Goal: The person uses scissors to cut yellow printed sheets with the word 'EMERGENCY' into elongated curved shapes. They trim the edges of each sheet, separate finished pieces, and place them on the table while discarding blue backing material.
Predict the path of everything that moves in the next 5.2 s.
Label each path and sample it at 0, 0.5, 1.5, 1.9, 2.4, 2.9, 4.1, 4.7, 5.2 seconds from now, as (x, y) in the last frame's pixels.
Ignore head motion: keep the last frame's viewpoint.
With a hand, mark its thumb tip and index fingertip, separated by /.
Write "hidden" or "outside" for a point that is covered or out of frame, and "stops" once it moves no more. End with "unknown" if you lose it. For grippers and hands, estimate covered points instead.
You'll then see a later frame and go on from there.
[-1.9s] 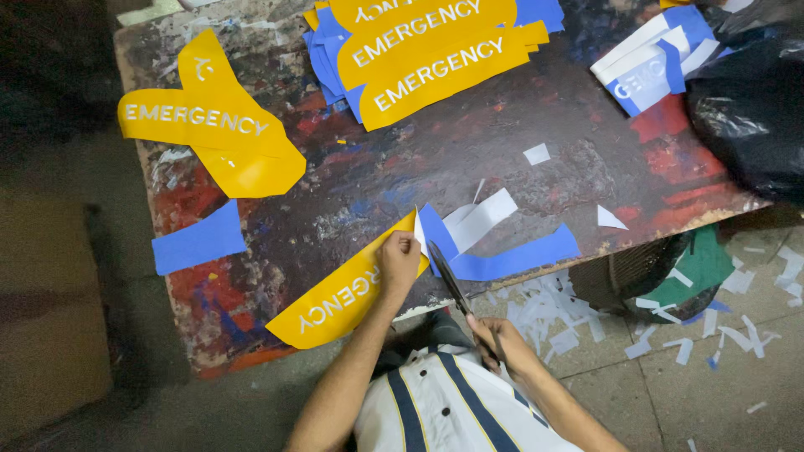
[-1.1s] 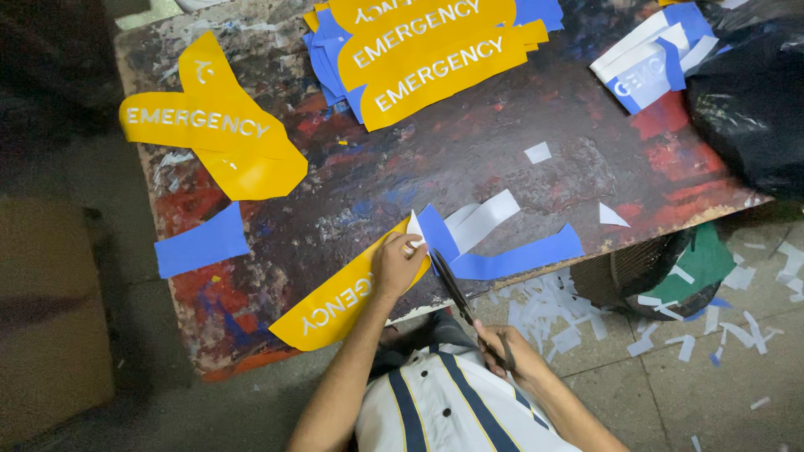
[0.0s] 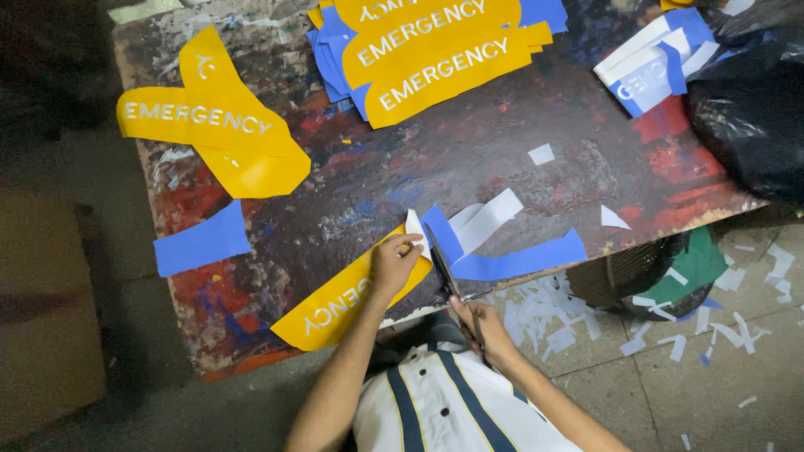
metal scissors with brass handles: (456, 294) (457, 292) (578, 217) (589, 157) (603, 161) (603, 161) (582, 157) (564, 223) (557, 218)
yellow EMERGENCY cutout: (353, 291) (354, 292) (360, 290) (251, 197) (213, 140) stops
blue and white backing offcuts: (494, 249) (494, 249) (494, 249) (494, 249) (540, 261) (620, 361) hidden hidden hidden
yellow EMERGENCY strip with blue corner: (447, 77) (447, 77) (447, 77) (447, 77) (447, 77) (457, 79) (400, 265) (406, 271) (405, 228)
yellow EMERGENCY strip with blue backing: (423, 33) (423, 33) (423, 33) (423, 33) (423, 33) (423, 33) (435, 225) (446, 235) (441, 194)
left hand: (422, 247)/(421, 238) (421, 249)/(420, 239) (395, 271)/(371, 252) (225, 181)/(225, 172) (172, 113)/(164, 99) (400, 106)/(379, 71) (337, 217)/(324, 195) (386, 173)/(375, 154) (390, 115)/(389, 114)
right hand: (455, 299)/(467, 325) (453, 301)/(467, 326) (571, 229)/(579, 253) (572, 191)/(594, 171) (515, 289)/(510, 259) (614, 293)/(627, 290) (589, 191)/(605, 181) (561, 252)/(566, 251) (560, 249)/(564, 248)

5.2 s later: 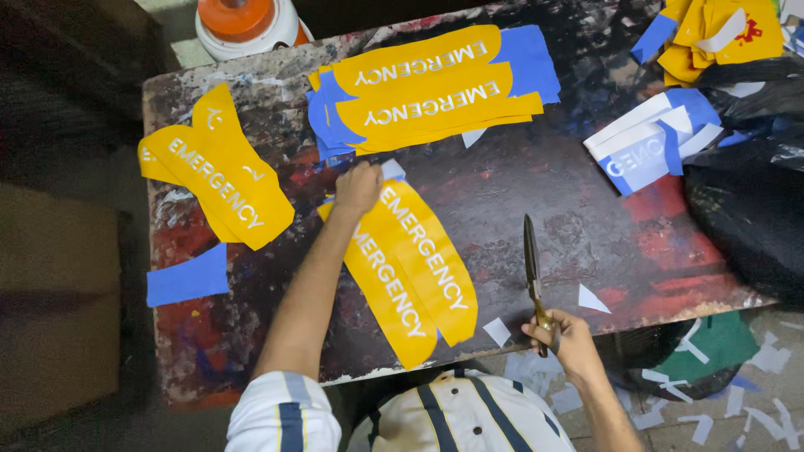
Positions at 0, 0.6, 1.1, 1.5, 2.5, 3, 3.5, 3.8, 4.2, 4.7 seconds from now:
metal scissors with brass handles: (535, 291) (455, 289) (457, 301) (451, 316) (463, 373) (440, 409) (426, 384) stops
yellow EMERGENCY strip with blue corner: (387, 281) (371, 245) (366, 257) (365, 260) (361, 262) stops
yellow EMERGENCY strip with blue backing: (427, 251) (423, 236) (413, 244) (413, 249) stops
left hand: (378, 177)/(378, 176) (434, 309)/(406, 273) (413, 301)/(400, 281) (396, 291)/(388, 278) (398, 322)/(395, 293) (396, 325)/(394, 294) stops
right hand: (526, 328)/(531, 326) (456, 328)/(466, 327) (451, 346)/(462, 348) (446, 347)/(459, 357) (469, 401)/(480, 425) (442, 435)/outside (421, 408)/(428, 430) (423, 411)/(427, 432) (426, 414)/(432, 436) (418, 407)/(426, 430)

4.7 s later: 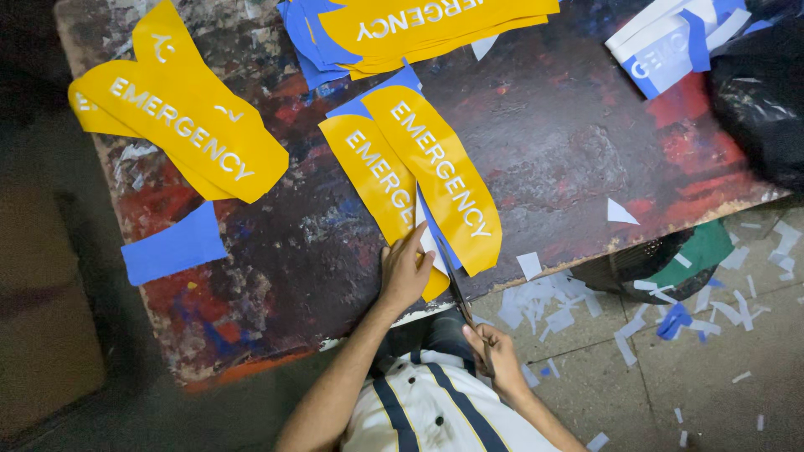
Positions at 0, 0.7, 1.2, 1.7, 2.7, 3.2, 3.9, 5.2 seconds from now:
metal scissors with brass handles: (465, 311) (463, 301) (458, 289) (454, 270) (464, 293) (459, 289) (456, 286) (436, 257)
yellow EMERGENCY strip with blue corner: (383, 192) (382, 192) (381, 193) (382, 192) (393, 208) (384, 227) stops
yellow EMERGENCY strip with blue backing: (442, 169) (440, 170) (439, 169) (439, 169) (446, 176) (436, 190) (435, 196) (428, 193)
left hand: (432, 255)/(425, 223) (431, 257)/(424, 224) (431, 257)/(422, 222) (431, 256)/(422, 222) (433, 197)/(404, 179) (403, 223)/(395, 190) (402, 230)/(393, 204) (399, 232)/(386, 204)
right hand: (467, 330)/(478, 350) (462, 318)/(479, 340) (457, 307)/(476, 328) (455, 290)/(469, 311) (459, 301)/(476, 321) (463, 308)/(477, 329) (466, 301)/(477, 325) (447, 270)/(464, 292)

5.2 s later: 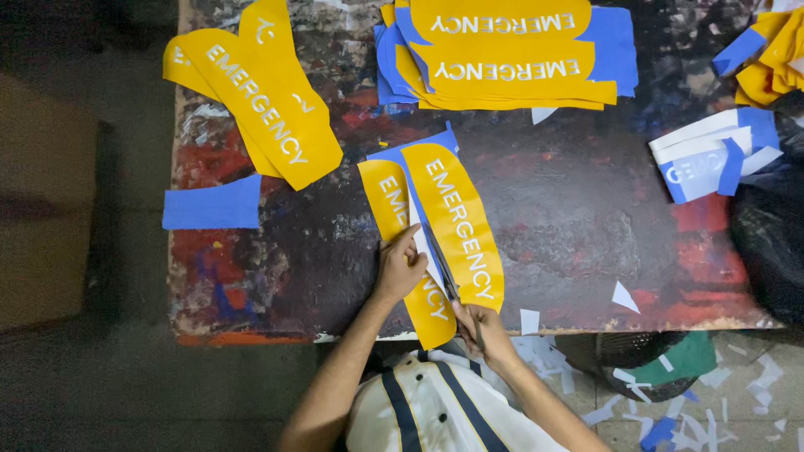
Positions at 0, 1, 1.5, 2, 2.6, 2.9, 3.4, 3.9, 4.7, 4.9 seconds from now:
metal scissors with brass handles: (451, 289) (441, 259) (431, 233) (427, 222) (416, 203) (415, 192) (438, 231) (445, 235) (407, 189) (402, 187)
yellow EMERGENCY strip with blue backing: (460, 229) (457, 220) (456, 217) (454, 213) (451, 209) (451, 208) (456, 211) (451, 215) stops
left hand: (423, 256)/(418, 227) (421, 252)/(415, 223) (421, 252)/(415, 222) (419, 251)/(412, 221) (417, 249)/(410, 218) (416, 246)/(409, 218) (401, 161)/(379, 167) (375, 183)/(374, 175) stops
right hand: (457, 304)/(467, 329) (445, 273)/(458, 296) (438, 248)/(450, 271) (432, 235)/(445, 257) (421, 211)/(434, 235) (423, 199)/(434, 224) (443, 245)/(458, 267) (460, 247)/(467, 271) (414, 197)/(425, 221) (407, 194)/(418, 216)

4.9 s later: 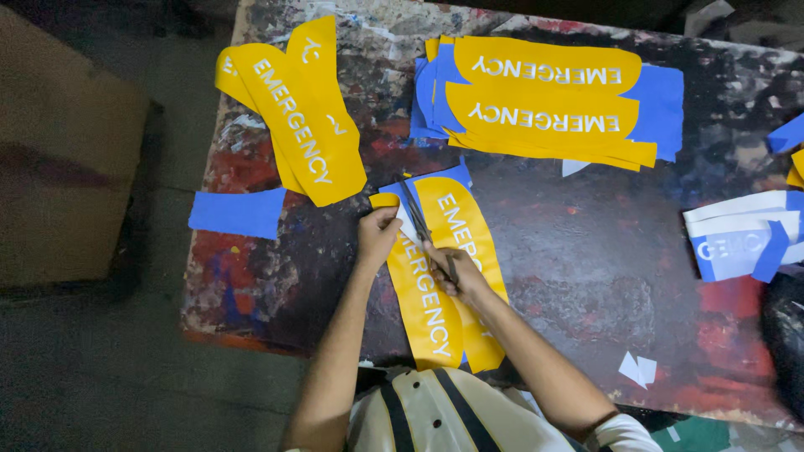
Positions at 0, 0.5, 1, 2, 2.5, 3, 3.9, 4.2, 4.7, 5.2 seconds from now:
metal scissors with brass handles: (425, 235) (489, 266) (513, 323) (511, 336) (473, 388) (454, 364) (452, 355) (452, 353) stops
yellow EMERGENCY strip with blue corner: (417, 281) (423, 285) (428, 296) (417, 300) (411, 296) (412, 301) (410, 299) stops
yellow EMERGENCY strip with blue backing: (469, 264) (472, 270) (482, 286) (479, 292) (470, 290) (472, 293) (467, 282) stops
left hand: (400, 220)/(401, 212) (419, 230)/(391, 202) (468, 326)/(465, 279) (413, 325)/(424, 318) (410, 338)/(417, 326) (428, 350)/(427, 335) (413, 281)/(411, 277) stops
right hand: (428, 244)/(436, 266) (496, 283)/(497, 303) (509, 341)/(511, 362) (506, 350)/(511, 372) (490, 402)/(488, 431) (463, 377)/(462, 402) (460, 370)/(457, 394) (462, 367)/(458, 392) (454, 364)/(460, 389) (450, 363)/(460, 387)

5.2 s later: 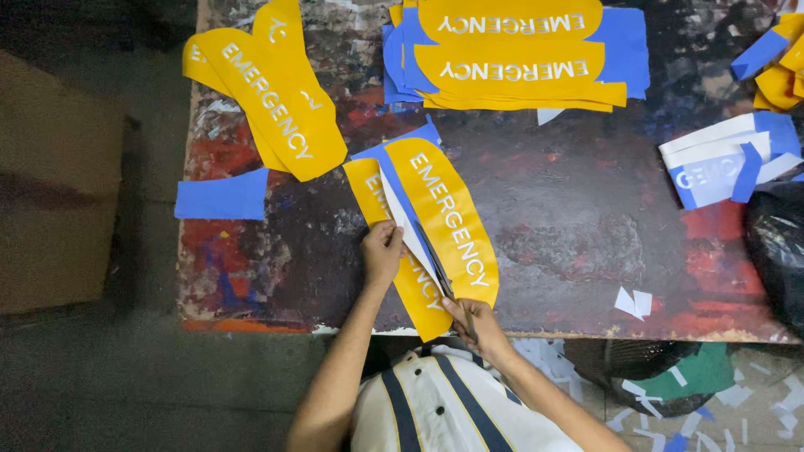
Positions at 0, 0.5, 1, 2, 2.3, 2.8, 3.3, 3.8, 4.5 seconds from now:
metal scissors with brass handles: (446, 286) (436, 260) (429, 243) (414, 219) (413, 218) (400, 201) (401, 191) (569, 225) (557, 299)
yellow EMERGENCY strip with blue corner: (400, 249) (395, 246) (394, 245) (391, 242) (393, 242) (392, 241) (395, 244) (418, 247) (430, 259)
yellow EMERGENCY strip with blue backing: (451, 222) (447, 217) (445, 214) (443, 211) (444, 211) (440, 209) (445, 213) (583, 256) (600, 260)
left hand: (401, 230)/(398, 226) (399, 228)/(396, 224) (398, 228)/(395, 223) (395, 226)/(394, 223) (396, 226)/(394, 222) (396, 227)/(394, 223) (396, 227)/(395, 225) (451, 253)/(448, 247) (522, 235)/(512, 219)
right hand: (448, 301)/(461, 322) (441, 273)/(453, 298) (434, 258)/(449, 281) (418, 230)/(435, 251) (417, 232)/(435, 251) (401, 211)/(422, 230) (401, 203)/(422, 221) (564, 238)/(564, 262) (554, 322)/(558, 347)

